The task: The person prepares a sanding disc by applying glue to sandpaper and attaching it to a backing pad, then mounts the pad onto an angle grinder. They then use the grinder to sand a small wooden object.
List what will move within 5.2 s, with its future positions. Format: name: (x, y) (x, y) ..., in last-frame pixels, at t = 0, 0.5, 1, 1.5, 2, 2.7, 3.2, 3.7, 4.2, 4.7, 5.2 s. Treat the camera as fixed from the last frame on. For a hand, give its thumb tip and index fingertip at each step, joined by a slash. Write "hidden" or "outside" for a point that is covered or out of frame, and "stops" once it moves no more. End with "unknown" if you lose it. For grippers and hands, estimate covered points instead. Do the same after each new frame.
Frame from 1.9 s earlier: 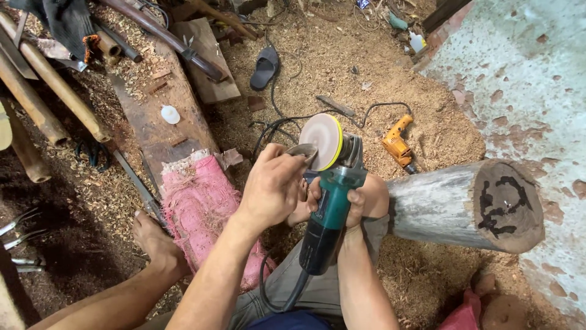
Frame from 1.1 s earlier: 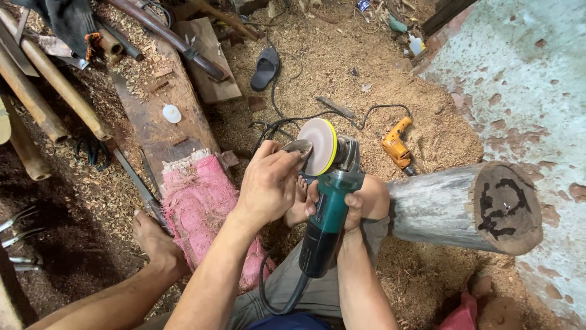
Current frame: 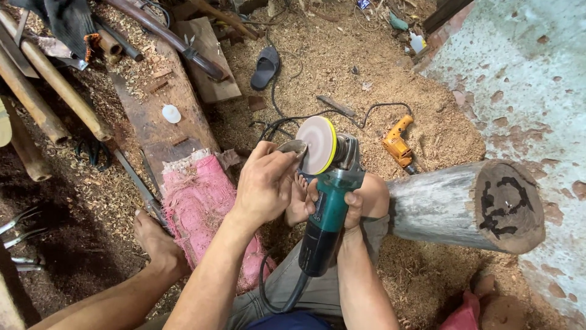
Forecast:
teal angle grinder: (331, 206) (330, 206) (330, 207) (330, 207) (328, 207) (327, 208) (326, 208) (328, 205) (337, 204) (318, 198) (317, 202)
yellow-rimmed round backing pad: (317, 145) (317, 145) (316, 147) (316, 146) (312, 147) (311, 148) (311, 148) (315, 146) (332, 136) (292, 129) (304, 135)
small flat brown piece: (294, 148) (293, 147) (296, 148) (298, 150) (285, 136) (296, 135) (295, 130) (301, 133) (286, 138) (266, 136) (287, 126)
left hand: (295, 167)/(297, 156) (295, 166)/(298, 154) (297, 168)/(300, 156) (297, 170)/(302, 157) (288, 146)/(289, 141) (297, 146)/(296, 143) (300, 145)/(299, 142) (301, 146)/(302, 141) (287, 155)/(287, 153) (263, 128)/(268, 132) (287, 136)/(288, 133)
right hand: (350, 194)/(317, 181) (351, 195)/(318, 182) (351, 196)/(318, 188) (351, 195)/(317, 185) (346, 197)/(310, 185) (345, 197)/(311, 180) (344, 196)/(311, 183) (346, 195)/(313, 190) (368, 185)/(323, 175) (344, 181)/(310, 158) (338, 181)/(307, 168)

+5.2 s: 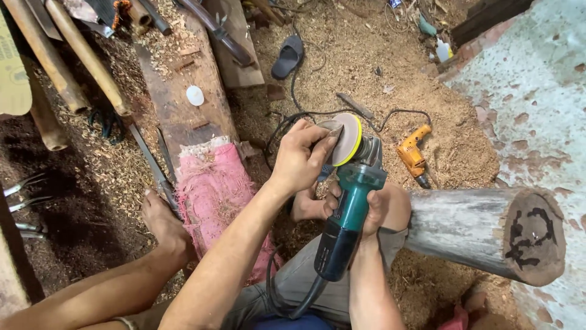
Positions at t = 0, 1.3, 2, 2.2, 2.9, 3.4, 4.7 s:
teal angle grinder: (349, 210) (350, 210) (350, 210) (351, 210) (360, 231) (358, 240) (323, 179)
yellow-rimmed round backing pad: (344, 139) (344, 139) (343, 141) (344, 139) (386, 179) (388, 193) (381, 153)
left hand: (330, 140)/(330, 137) (339, 151)/(338, 147) (334, 149)/(334, 142) (335, 149)/(334, 143) (312, 142)/(298, 139) (369, 188)/(374, 167) (348, 173)/(336, 122)
right hand: (376, 193)/(341, 173) (376, 192)/(343, 172) (374, 193)/(341, 174) (375, 192)/(342, 173) (384, 216)/(356, 209) (373, 195)/(344, 208) (429, 150)/(421, 130)

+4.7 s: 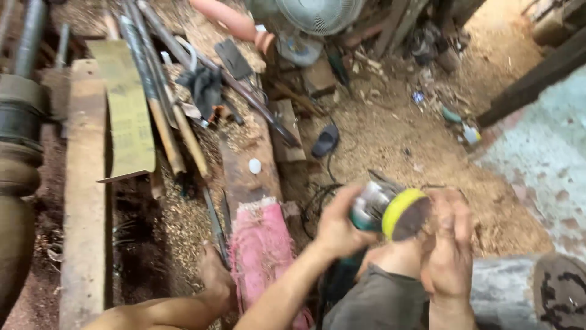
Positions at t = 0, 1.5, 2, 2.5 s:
teal angle grinder: (355, 237) (451, 283) (536, 276) (523, 254)
yellow-rimmed round backing pad: (407, 215) outside outside (555, 329)
left hand: (377, 233)/(365, 188) (490, 295)/(496, 237) (570, 309)/(580, 290) (535, 280)/(540, 235)
right hand: (448, 214)/(440, 197) outside outside/(571, 306) (545, 318)/(581, 320)

